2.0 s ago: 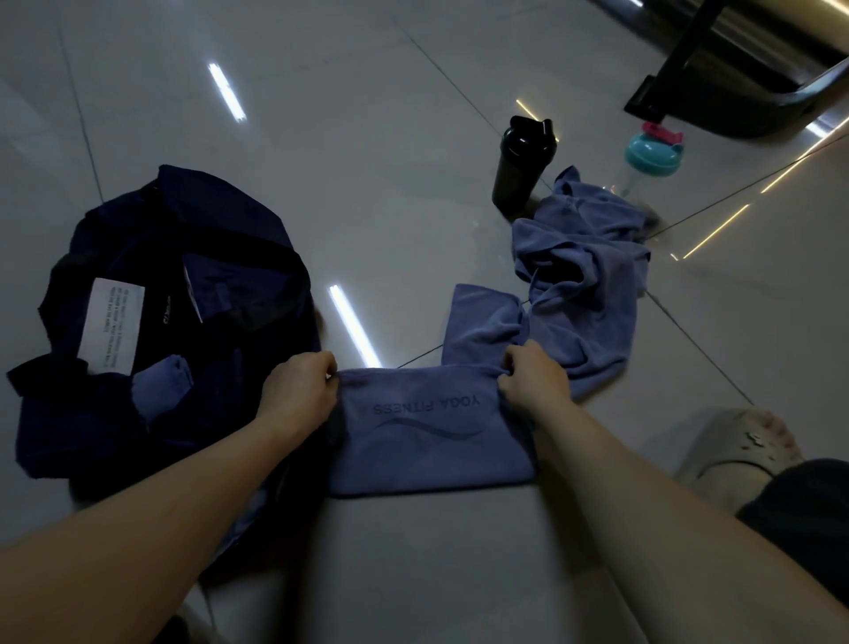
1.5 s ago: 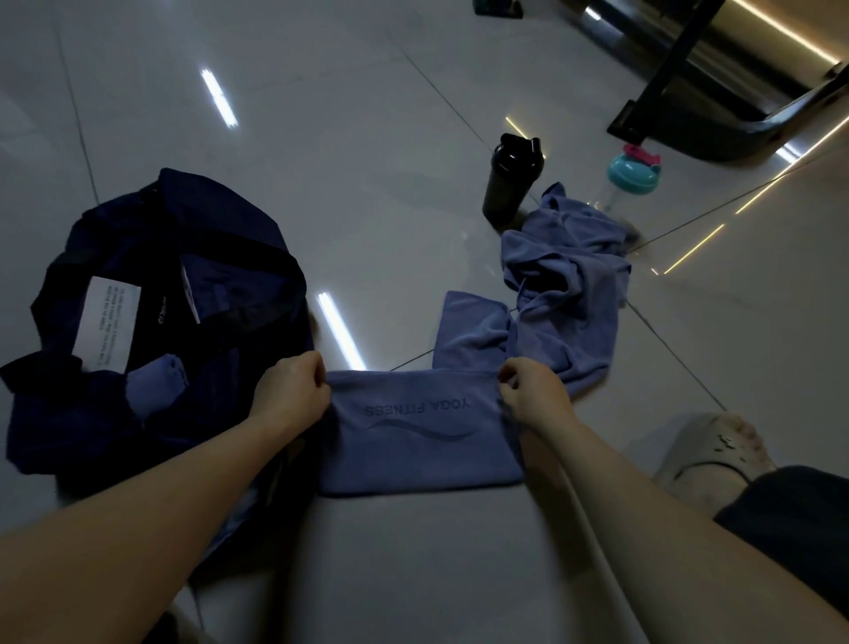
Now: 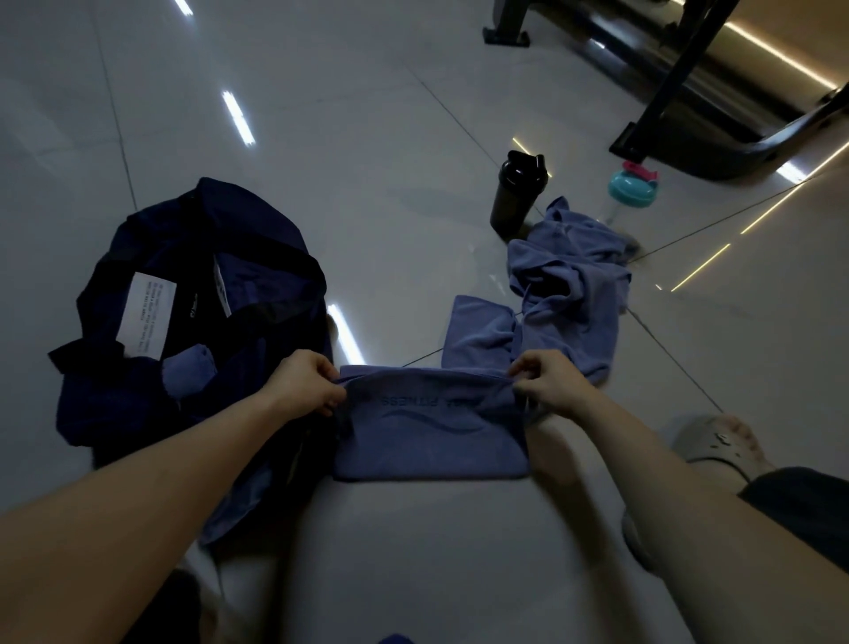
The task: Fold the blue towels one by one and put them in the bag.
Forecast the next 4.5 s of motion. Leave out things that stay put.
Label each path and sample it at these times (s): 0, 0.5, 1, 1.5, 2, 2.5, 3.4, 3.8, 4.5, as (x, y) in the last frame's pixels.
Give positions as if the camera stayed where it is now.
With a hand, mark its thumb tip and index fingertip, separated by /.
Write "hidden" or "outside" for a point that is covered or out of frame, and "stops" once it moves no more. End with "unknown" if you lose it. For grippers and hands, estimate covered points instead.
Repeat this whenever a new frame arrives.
blue towel with printed logo: (431, 425) (436, 452) (438, 452) (434, 427) (435, 419) (434, 407) (428, 382) (436, 308) (405, 356)
left hand: (335, 398)/(332, 390) (311, 481)/(314, 485) (322, 450)/(327, 455) (332, 383)/(335, 383) (349, 380)/(341, 375) (349, 361)/(341, 360) (398, 322)/(391, 315) (387, 257)/(387, 261) (351, 261)/(358, 258)
right hand: (520, 387)/(514, 384) (554, 474)/(538, 479) (545, 448)/(539, 450) (513, 372)/(511, 376) (512, 367)/(515, 369) (515, 366)/(517, 365) (402, 337)/(410, 329) (488, 252)/(482, 247) (484, 264)/(473, 264)

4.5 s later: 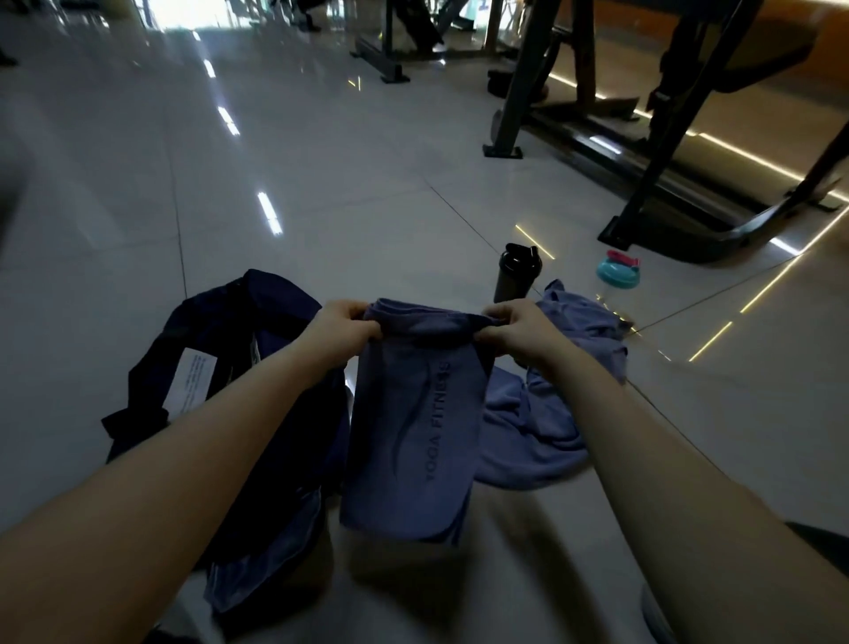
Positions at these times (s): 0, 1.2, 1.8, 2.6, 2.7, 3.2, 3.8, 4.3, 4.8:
blue towel with printed logo: (418, 418) (419, 546) (418, 513) (417, 514) (419, 513) (417, 547) (418, 459) (417, 479) (420, 475)
left hand: (373, 336)/(378, 333) (363, 582)/(363, 577) (362, 475)/(360, 469) (415, 526)/(402, 471) (409, 519)/(402, 471) (398, 518)/(391, 499) (382, 489)/(384, 473) (380, 486)/(381, 481) (384, 447)/(377, 457)
right hand: (485, 337)/(476, 337) (482, 554)/(478, 560) (453, 463)/(459, 466) (429, 526)/(430, 484) (430, 517)/(427, 483) (437, 506)/(436, 490) (460, 480)/(451, 466) (445, 502)/(446, 492) (447, 451)/(464, 475)

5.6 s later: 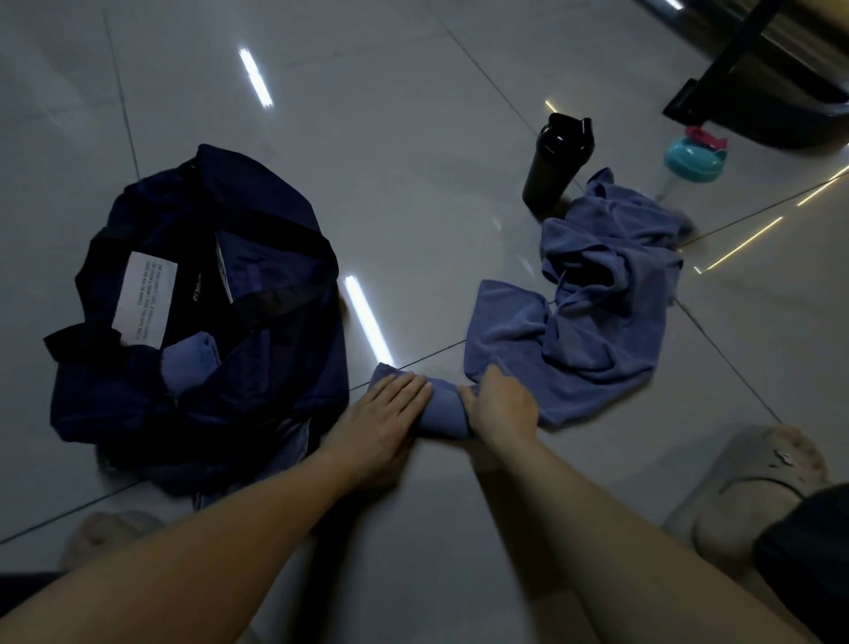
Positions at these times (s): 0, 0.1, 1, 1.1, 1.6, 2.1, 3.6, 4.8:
blue towel with printed logo: (438, 406) (439, 406) (450, 327) (445, 311) (343, 179) (195, 225) (64, 278) (159, 313)
navy duffel bag: (206, 316) (206, 316) (206, 316) (206, 316) (206, 316) (206, 316) (222, 337) (209, 328)
left hand: (407, 433)/(422, 387) (403, 425)/(418, 381) (412, 287)/(400, 303) (392, 256)/(379, 282) (272, 111)/(248, 145) (123, 216)/(115, 204) (73, 326)/(57, 336) (35, 297)/(32, 304)
right hand: (468, 382)/(485, 383) (460, 391)/(476, 376) (493, 337)/(482, 344) (490, 318)/(472, 325) (380, 208)/(390, 192) (244, 251)/(257, 230) (64, 285)/(65, 271) (118, 359)/(128, 340)

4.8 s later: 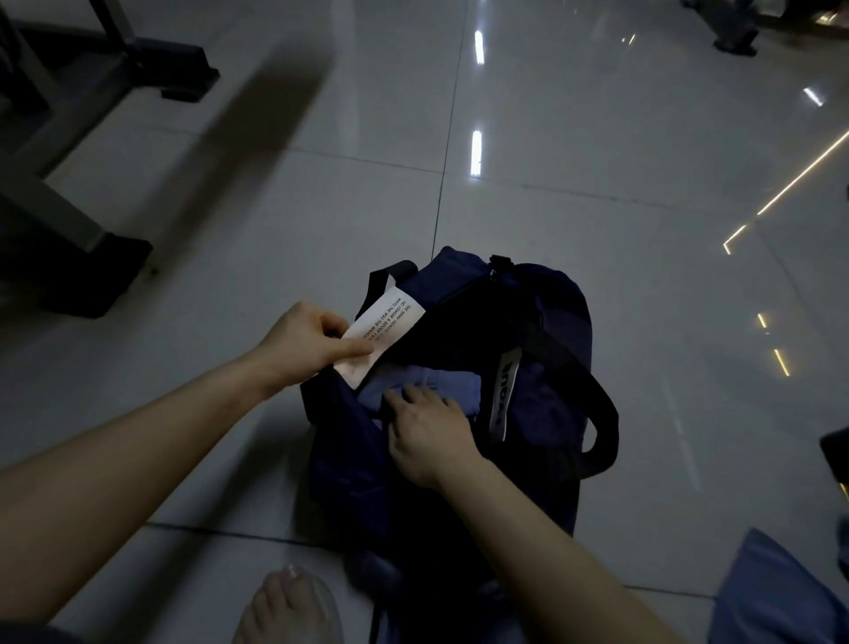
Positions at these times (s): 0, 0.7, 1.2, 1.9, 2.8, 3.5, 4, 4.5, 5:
blue towel with printed logo: (427, 389) (452, 399) (449, 405) (447, 398) stops
blue towel with printed logo: (776, 595) (776, 595) (776, 595) (776, 595) (820, 643) outside outside outside outside
navy duffel bag: (451, 418) (462, 423) (460, 430) (494, 406) stops
left hand: (372, 345)/(364, 348) (441, 398)/(442, 356) (449, 457)/(443, 391) (795, 348)/(789, 286) outside outside unknown
right hand: (388, 423)/(393, 402) (513, 391)/(536, 403) (553, 437)/(566, 456) outside outside outside unknown

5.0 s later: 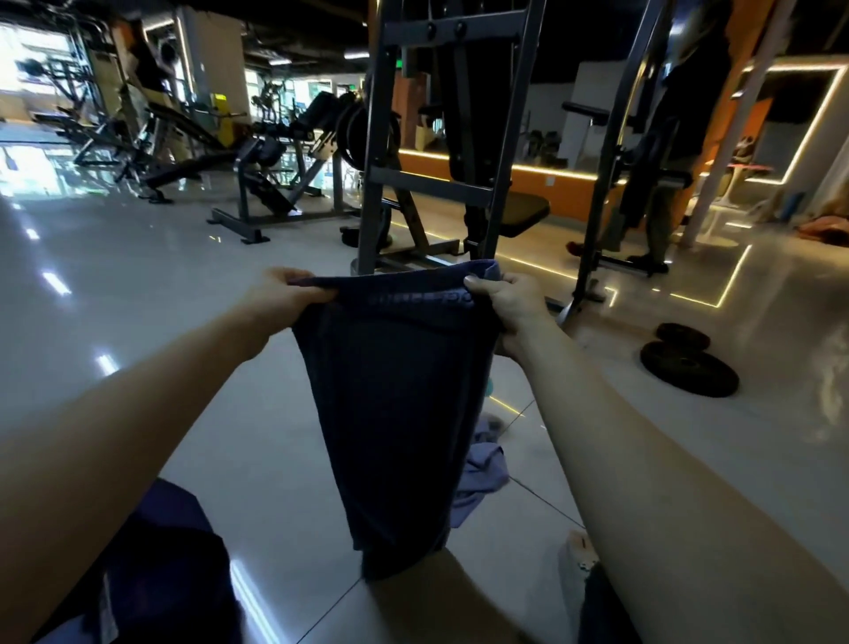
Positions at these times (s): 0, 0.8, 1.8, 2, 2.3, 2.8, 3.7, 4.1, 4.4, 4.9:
blue towel with printed logo: (395, 405) (353, 382) (345, 330) (359, 352) (367, 410) (379, 551) (368, 634) (368, 638) outside outside
left hand: (335, 292)/(335, 294) (249, 205)/(253, 217) (211, 170)/(215, 178) (229, 233)/(227, 243) (241, 325)/(236, 330) (242, 477)/(239, 482) (258, 553)/(279, 545) (268, 531)/(287, 526) (278, 532)/(284, 532) (305, 532)/(311, 504)
right hand: (459, 283)/(467, 277) (500, 244)/(486, 242) (466, 197)/(456, 196) (475, 232)/(466, 237) (487, 315)/(478, 316) (537, 471)/(526, 476) (465, 514)/(463, 522) (436, 500)/(429, 502) (431, 501)/(427, 505) (424, 509)/(418, 500)

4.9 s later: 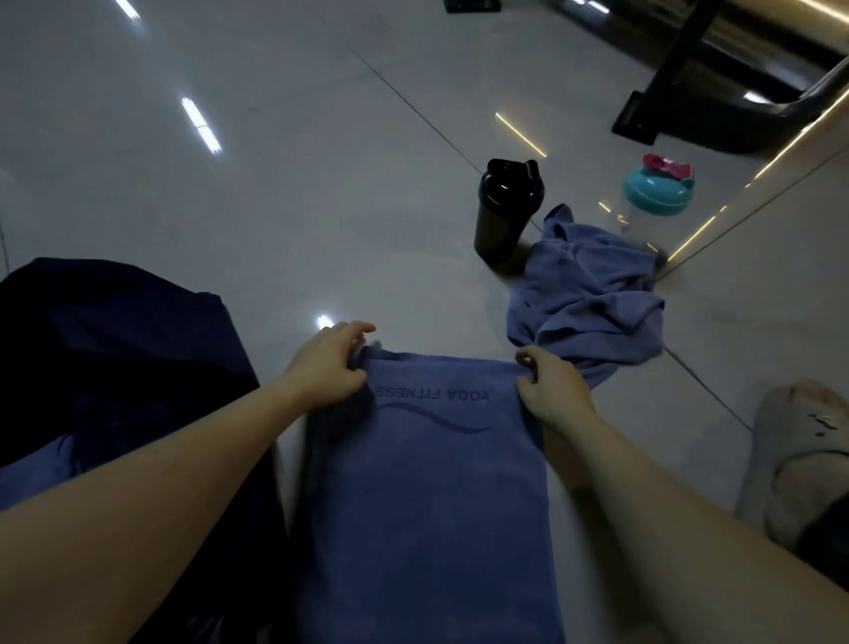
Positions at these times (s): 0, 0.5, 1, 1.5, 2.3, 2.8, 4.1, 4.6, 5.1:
blue towel with printed logo: (431, 498) (427, 510) (456, 470) (655, 270) (596, 143) (460, 246) (472, 279) (474, 268) (460, 325)
left hand: (359, 376)/(370, 337) (351, 377)/(349, 373) (317, 354)/(298, 353) unknown
right hand: (526, 375)/(517, 359) (521, 387)/(532, 384) (596, 357)/(603, 345) unknown

